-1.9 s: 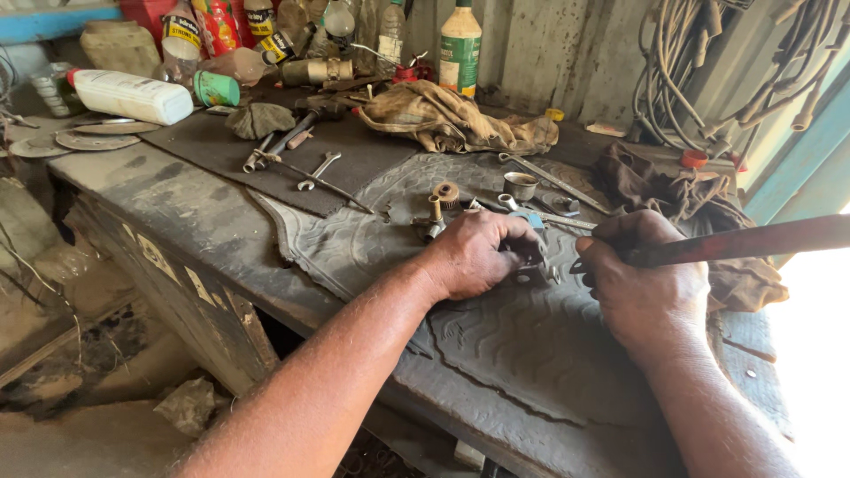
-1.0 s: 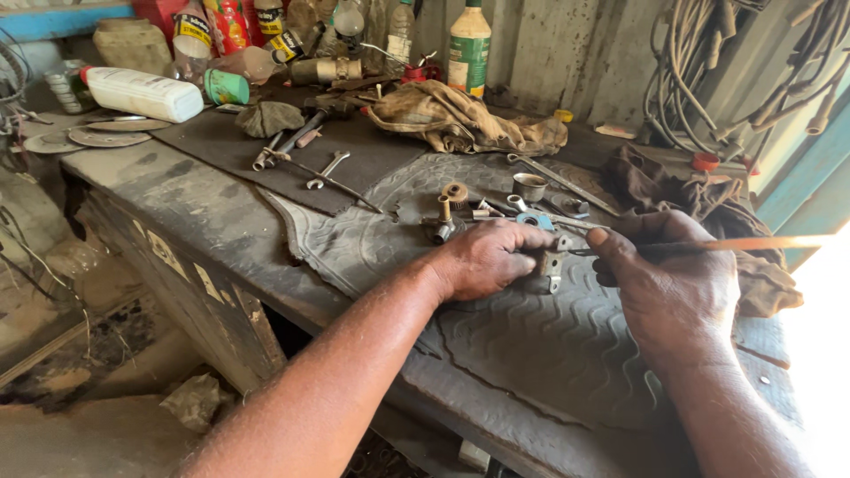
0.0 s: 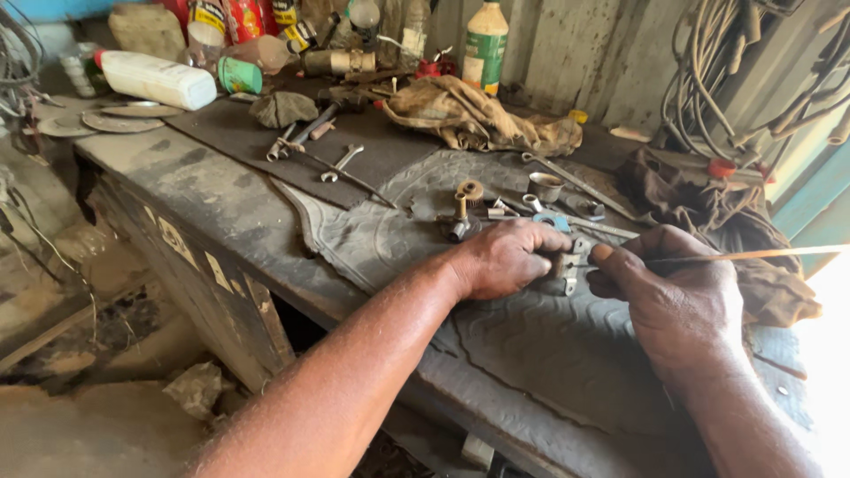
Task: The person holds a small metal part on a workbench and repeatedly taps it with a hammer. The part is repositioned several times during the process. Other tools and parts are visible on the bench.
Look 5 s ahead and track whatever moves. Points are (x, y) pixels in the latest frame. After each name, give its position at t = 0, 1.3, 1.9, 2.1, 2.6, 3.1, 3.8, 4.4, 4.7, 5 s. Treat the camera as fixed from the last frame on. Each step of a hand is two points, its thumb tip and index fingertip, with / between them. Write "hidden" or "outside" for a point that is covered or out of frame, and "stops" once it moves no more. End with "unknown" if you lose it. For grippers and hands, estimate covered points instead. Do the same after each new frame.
red hacksaw blade: (730, 256) (729, 247) (732, 250) (730, 259) (734, 280) (726, 273) (746, 235) (704, 177) (711, 184) (713, 185)
left hand: (543, 269)/(571, 251) (545, 268)/(567, 247) (550, 270)/(572, 244) (550, 269)/(572, 242) (551, 271)/(565, 249) (558, 268)/(562, 250) stops
right hand: (601, 250)/(613, 263) (594, 248)/(600, 259) (621, 272)/(623, 255) (620, 278)/(623, 265) (598, 278)/(604, 272) (595, 274)/(599, 268) (612, 271)/(610, 259) (596, 264)/(605, 251) stops

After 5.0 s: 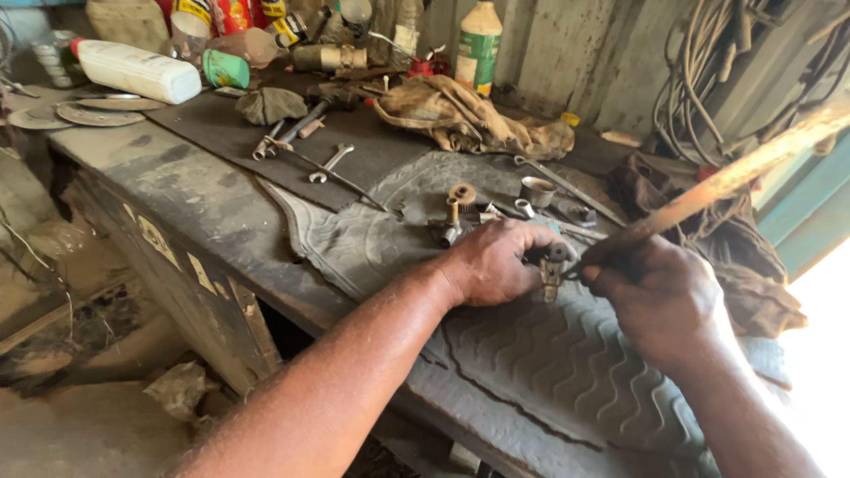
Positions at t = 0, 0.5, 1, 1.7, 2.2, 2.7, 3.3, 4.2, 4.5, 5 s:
red hacksaw blade: (704, 194) (697, 187) (697, 188) (703, 203) (702, 206) (701, 218) (699, 193) (702, 219) (702, 221) (695, 216)
left hand: (551, 272)/(568, 255) (549, 274)/(564, 260) (545, 275)/(565, 262) (539, 276)/(567, 260) (536, 274)/(564, 258) (539, 275)/(563, 260) (544, 271)/(568, 261) (545, 290)/(565, 264) stops
right hand: (594, 269)/(603, 254) (586, 272)/(601, 257) (582, 278)/(591, 264) (588, 264)/(593, 252) (589, 266)/(591, 256) (591, 269)/(593, 259) (584, 274)/(592, 260) (597, 263)/(600, 249) (586, 274)/(592, 256) (577, 275)/(589, 261)

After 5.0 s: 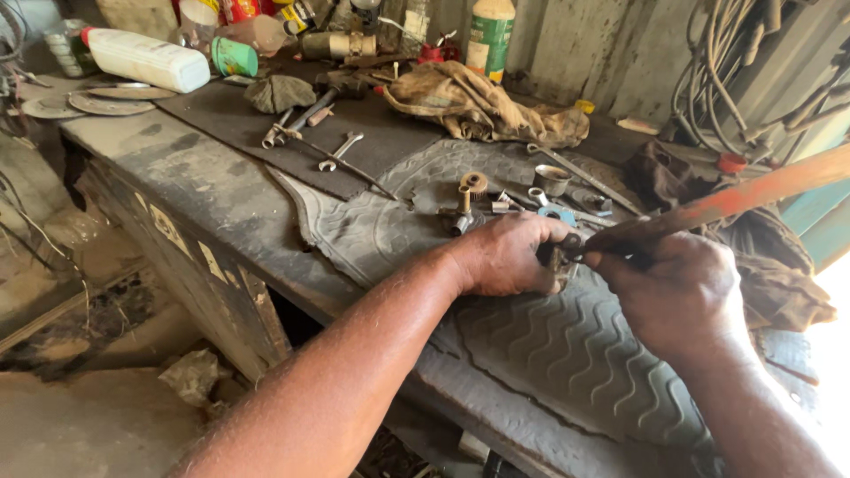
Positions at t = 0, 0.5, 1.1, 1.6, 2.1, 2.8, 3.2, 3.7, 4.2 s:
red hacksaw blade: (717, 206) (722, 210) (715, 211) (708, 209) (703, 212) (719, 190) (744, 246) (753, 297) (656, 270)
left hand: (558, 285)/(586, 259) (559, 288)/(577, 257) (556, 287)/(578, 261) (554, 292)/(573, 263) (558, 290)/(572, 263) (556, 289)/(573, 251) (555, 292)/(593, 233) (557, 268)/(586, 237) (565, 293)/(580, 245)
right hand: (591, 266)/(603, 252) (595, 266)/(626, 268) (595, 273)/(621, 268) (588, 274)/(622, 280) (583, 266)/(603, 256) (596, 256)/(618, 246) (652, 235)/(653, 232) (663, 233)/(657, 218) (678, 253)/(683, 193)

